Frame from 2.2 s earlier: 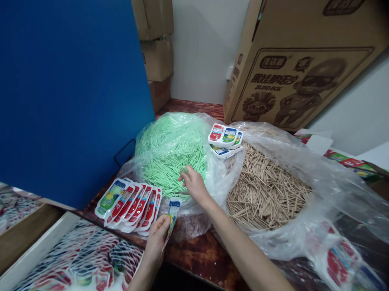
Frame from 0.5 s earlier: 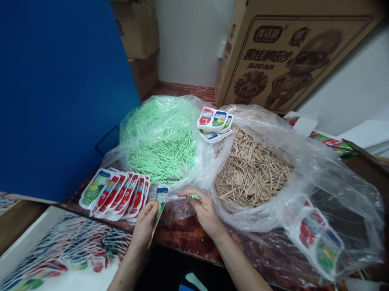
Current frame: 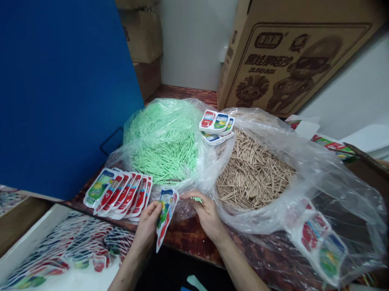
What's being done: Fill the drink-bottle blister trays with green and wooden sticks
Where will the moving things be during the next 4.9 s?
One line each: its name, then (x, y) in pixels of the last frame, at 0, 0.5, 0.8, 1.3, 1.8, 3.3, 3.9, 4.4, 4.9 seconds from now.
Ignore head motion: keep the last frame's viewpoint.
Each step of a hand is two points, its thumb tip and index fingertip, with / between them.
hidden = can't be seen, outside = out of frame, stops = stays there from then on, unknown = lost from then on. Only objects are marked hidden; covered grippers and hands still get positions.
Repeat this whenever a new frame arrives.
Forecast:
red and green drink-bottle pouch: (166, 215) (192, 229) (195, 224) (198, 221) (203, 228) (201, 221) (211, 206) (204, 206) (203, 208)
small bunch of green sticks: (197, 200) (199, 180) (192, 189) hidden hidden hidden hidden hidden hidden
left hand: (163, 206)/(163, 210) (179, 211)/(184, 215) (180, 210)/(184, 209) (185, 214)/(187, 208) (202, 222)/(197, 226) (208, 221)/(202, 221) (218, 205)/(213, 203) (210, 205)/(206, 199) (210, 207)/(205, 203)
right hand: (190, 199)/(183, 199) (202, 171)/(200, 174) (189, 189)/(183, 189) (204, 207)/(193, 207) (212, 219)/(216, 230) (236, 201)/(235, 204) (234, 208)/(230, 203) (235, 192)/(233, 191) (224, 197)/(224, 201)

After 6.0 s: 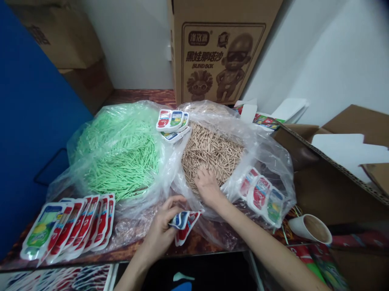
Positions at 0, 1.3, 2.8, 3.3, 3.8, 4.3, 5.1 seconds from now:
red and green drink-bottle pouch: (184, 226) (177, 225) (143, 225) (143, 227) (155, 228) (162, 224) (166, 226)
small bunch of wooden sticks: hidden hidden (182, 223) (188, 216) (205, 198) stops
left hand: (183, 220)/(192, 221) (184, 222)/(181, 224) (148, 220)/(147, 215) (149, 222)/(147, 217) (160, 223)/(158, 221) (169, 220)/(166, 219) (171, 222)/(167, 225)

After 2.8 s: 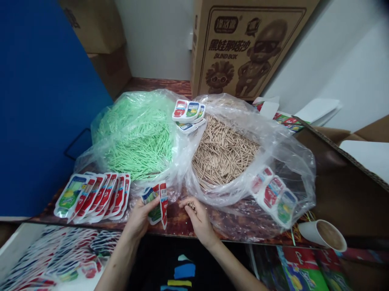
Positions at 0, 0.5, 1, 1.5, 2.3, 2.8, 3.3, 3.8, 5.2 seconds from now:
red and green drink-bottle pouch: (157, 203) (156, 205) (167, 207) (173, 205) (177, 207) (178, 207) (188, 207) (184, 200) (75, 193)
small bunch of wooden sticks: (191, 207) (198, 201) (217, 187) (218, 187) (216, 187) (215, 187) (204, 176) hidden hidden
left hand: (162, 199)/(160, 195) (162, 201)/(160, 197) (172, 204)/(169, 202) (180, 203)/(177, 202) (182, 204)/(177, 207) (184, 205)/(180, 206) (191, 205)/(189, 203) (184, 197)/(184, 197) (78, 191)/(71, 188)
right hand: (187, 206)/(183, 208) (191, 200)/(186, 203) (210, 185)/(205, 187) (213, 184)/(207, 186) (210, 184)/(205, 186) (208, 185)/(203, 187) (208, 166)/(205, 168) (186, 186)/(184, 181) (121, 191)/(130, 185)

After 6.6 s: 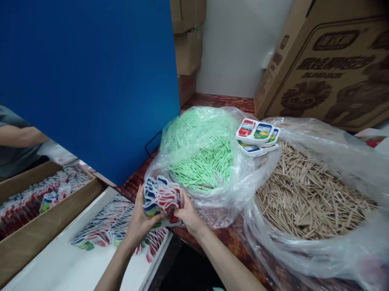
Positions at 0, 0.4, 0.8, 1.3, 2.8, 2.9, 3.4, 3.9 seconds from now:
stack of filled drink-bottle pouches: (162, 199) (166, 201) (183, 208) (215, 228) (224, 234) (224, 228) (225, 237) (115, 260)
left hand: (162, 212)/(146, 187) (167, 213)/(154, 189) (180, 226)/(152, 189) (209, 249)/(193, 201) (214, 239)/(208, 208) (215, 243)/(212, 213) (212, 249)/(207, 215) (113, 276)/(115, 255)
right hand: (173, 214)/(171, 190) (164, 212)/(170, 194) (191, 217)/(190, 200) (221, 248)/(227, 204) (232, 243)/(233, 219) (230, 244)/(233, 220) (224, 251)/(228, 228) outside/(128, 246)

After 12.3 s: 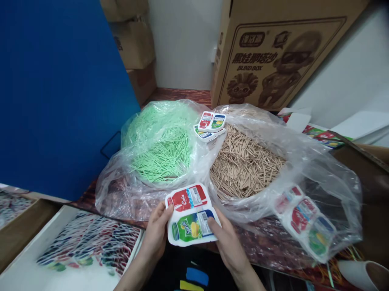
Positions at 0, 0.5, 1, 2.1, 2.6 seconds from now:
stack of empty drink-bottle pouches: (191, 214) (191, 232) (195, 218) (188, 188) (194, 189)
left hand: (176, 206)/(177, 202) (195, 227)/(202, 241) (181, 225)/(184, 209) (191, 198)/(194, 191) (169, 170)/(191, 165)
right hand: (210, 217)/(201, 202) (202, 233)/(193, 229) (204, 216)/(201, 208) (200, 186)/(199, 190) (202, 197)/(198, 198)

